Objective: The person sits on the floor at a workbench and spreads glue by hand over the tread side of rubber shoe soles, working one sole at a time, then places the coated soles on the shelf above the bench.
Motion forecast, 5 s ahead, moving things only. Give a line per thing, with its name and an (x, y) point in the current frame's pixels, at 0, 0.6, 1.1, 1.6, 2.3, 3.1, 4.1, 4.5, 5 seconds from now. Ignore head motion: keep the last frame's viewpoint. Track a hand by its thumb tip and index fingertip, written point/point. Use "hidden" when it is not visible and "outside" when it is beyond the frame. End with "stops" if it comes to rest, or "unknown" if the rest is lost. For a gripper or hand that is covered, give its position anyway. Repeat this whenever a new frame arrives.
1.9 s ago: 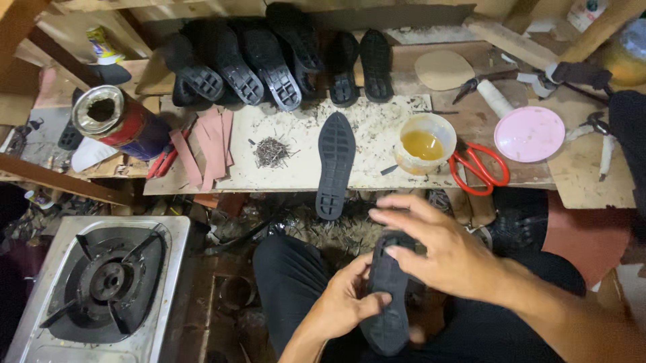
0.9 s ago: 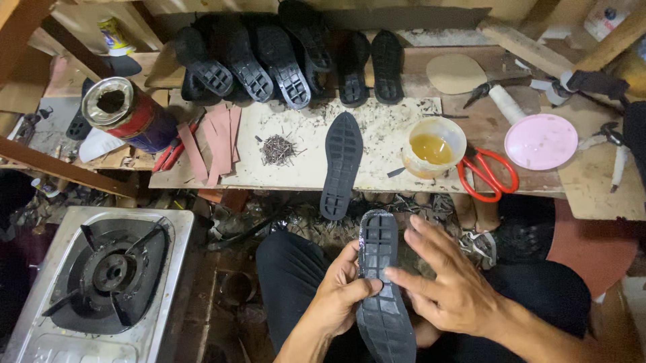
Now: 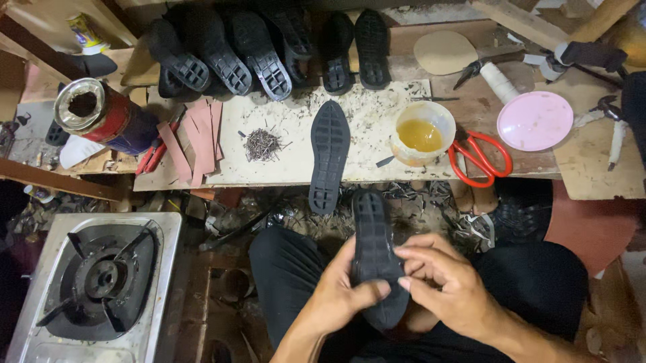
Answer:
black rubber shoe sole: (374, 260) (359, 258) (358, 245) (347, 230) (351, 296) (354, 291) (360, 267) (367, 254) (362, 245)
left hand: (384, 291)/(379, 241) (365, 280)/(364, 235) (371, 272)/(362, 228) (367, 247)/(351, 215) (303, 275)/(366, 250) (295, 271)/(361, 237) (290, 256)/(355, 219) (293, 253)/(357, 215) (287, 253)/(350, 209)
right hand: (406, 284)/(397, 256) (415, 283)/(392, 282) (409, 274)/(393, 271) (398, 289)/(381, 286) (395, 215)/(392, 186) (394, 272)/(376, 249) (379, 355)/(365, 322) (387, 317)/(373, 284) (372, 359)/(359, 316)

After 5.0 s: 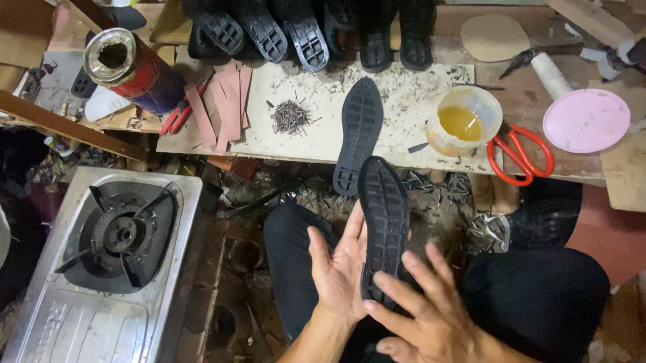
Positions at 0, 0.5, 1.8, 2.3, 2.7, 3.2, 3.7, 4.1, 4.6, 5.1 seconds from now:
black rubber shoe sole: (384, 230) (377, 228) (363, 195) (460, 7) (458, 29) (454, 36) stops
black rubber shoe sole: (358, 134) (358, 134) (358, 134) (358, 134) (358, 134) (358, 134) (350, 187) (342, 257) (341, 260) (374, 268)
left hand: (305, 229)/(373, 193) (295, 228)/(363, 188) (300, 252)/(338, 194) (363, 234)/(376, 225) (379, 240)/(388, 227) (379, 245)/(386, 232) (314, 227)/(354, 218) (335, 244)/(350, 243) (335, 253)/(349, 251) (369, 249)/(381, 242)
right hand: (381, 342)/(371, 299) (418, 283)/(414, 242) (390, 273)/(404, 204) (470, 35)/outside (433, 62)/(452, 4) (356, 198)/(336, 161) (360, 270)/(342, 256) (412, 258)/(400, 231) (429, 161)/(448, 126) (444, 242)/(433, 217)

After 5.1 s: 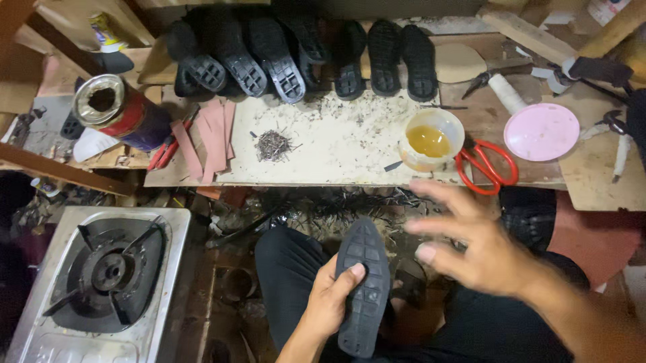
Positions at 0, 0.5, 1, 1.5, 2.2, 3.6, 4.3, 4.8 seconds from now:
black rubber shoe sole: (363, 286) (385, 297) (373, 257) (363, 267) (343, 257) (362, 260) (369, 277) (364, 282)
left hand: (359, 268)/(371, 260) (381, 288)/(391, 286) (372, 263)/(380, 250) (362, 274)/(373, 260) (353, 276)/(354, 255) (371, 301)/(375, 263) (373, 286)/(368, 252) (361, 282)/(358, 245)
right hand: (429, 255)/(416, 231) (429, 261)/(402, 247) (402, 297)/(399, 260) (404, 297)/(391, 285) (437, 186)/(445, 159) (420, 267)/(424, 207) (408, 173)/(418, 136) (435, 166)/(442, 178)

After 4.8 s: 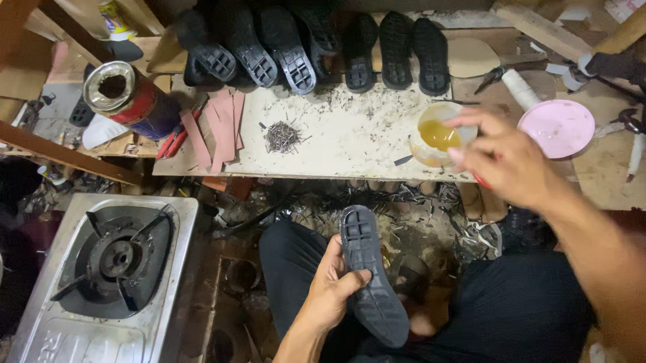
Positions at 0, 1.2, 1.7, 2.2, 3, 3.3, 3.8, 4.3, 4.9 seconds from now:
black rubber shoe sole: (370, 275) (377, 276) (363, 275) (392, 279) (371, 246) (359, 233) (371, 294) (355, 296) (372, 291)
left hand: (367, 276)/(364, 239) (375, 288)/(374, 245) (364, 294)/(364, 250) (390, 308)/(401, 260) (381, 275)/(375, 232) (373, 260)/(361, 221) (356, 304)/(372, 280) (308, 272)/(367, 255) (308, 266)/(382, 240)
right hand: (446, 160)/(452, 173) (431, 176)/(428, 151) (446, 163)/(458, 160) (428, 265)/(403, 249) (424, 279)/(402, 268) (414, 297)/(393, 287) (425, 273)/(417, 207) (430, 173)/(441, 152) (427, 255)/(403, 229)

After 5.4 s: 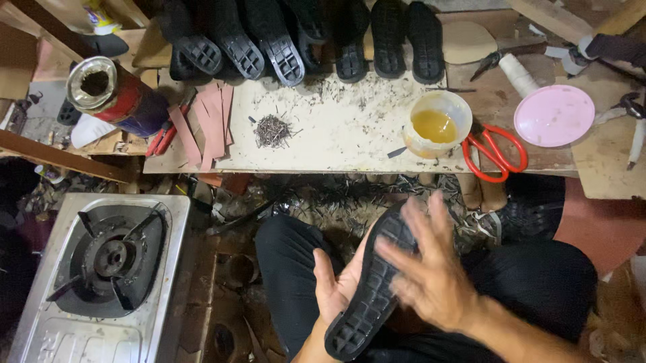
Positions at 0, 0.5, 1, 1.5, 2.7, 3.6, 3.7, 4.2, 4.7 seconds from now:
black rubber shoe sole: (374, 280) (346, 262) (347, 265) (373, 240) (354, 221) (475, 25) (464, 28) (463, 34) (463, 34)
left hand: (311, 249)/(385, 223) (296, 233)/(348, 211) (296, 240)/(346, 222) (298, 232)/(367, 198) (293, 251)/(328, 191) (373, 239)/(383, 235) (376, 239)/(384, 237) (386, 243)/(388, 243) (387, 244)/(387, 238)
right hand: (397, 281)/(381, 247) (378, 268)/(379, 243) (411, 142)/(428, 133) (401, 274)/(379, 241) (378, 303)/(389, 243) (457, 41)/outside (451, 50)/outside (523, 159)/(531, 128) (571, 292)/(593, 261)

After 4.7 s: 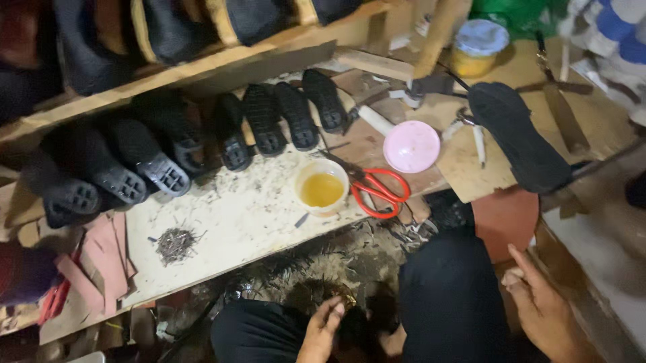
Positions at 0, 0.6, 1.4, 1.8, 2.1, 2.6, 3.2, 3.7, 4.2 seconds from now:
stack of black rubber soles: hidden outside (532, 357) (536, 356) (532, 356) (489, 310) (348, 323) (345, 323) (276, 316)
left hand: (345, 298)/(346, 289) (429, 289)/(429, 269) (399, 296)/(401, 284) (406, 298)/(413, 284) (416, 298)/(423, 284) (462, 333)/(440, 283) (359, 337)/(297, 306) (297, 325)/(328, 292) (290, 320)/(282, 301)
right hand: (507, 276)/(510, 242) outside (484, 340)/(550, 360) (488, 333)/(546, 346) (497, 333)/(552, 333) (486, 329)/(522, 293) (395, 360)/(401, 317) outside/(389, 313) (396, 348)/(387, 302)

